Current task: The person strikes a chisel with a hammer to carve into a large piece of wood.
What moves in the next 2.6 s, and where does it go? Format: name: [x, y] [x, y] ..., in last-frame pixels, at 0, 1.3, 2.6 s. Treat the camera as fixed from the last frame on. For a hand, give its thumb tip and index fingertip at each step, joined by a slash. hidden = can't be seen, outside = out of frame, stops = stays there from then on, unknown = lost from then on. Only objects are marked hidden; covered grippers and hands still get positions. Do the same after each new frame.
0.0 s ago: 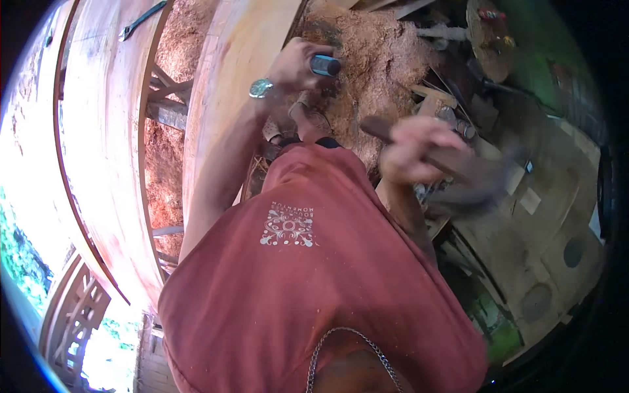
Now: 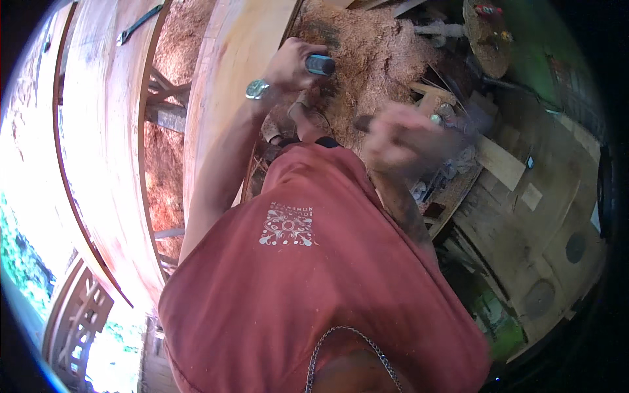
chisel with blue handle: [318, 65] [311, 54] [340, 75]
hammer with dark wooden handle: [432, 140] [442, 155] [430, 102]
left hand: [320, 78]/[319, 61] [324, 63]/[312, 55] [337, 81]/[342, 70]
right hand: [396, 115]/[399, 115] [406, 113]/[412, 105] [423, 112]/[432, 104]

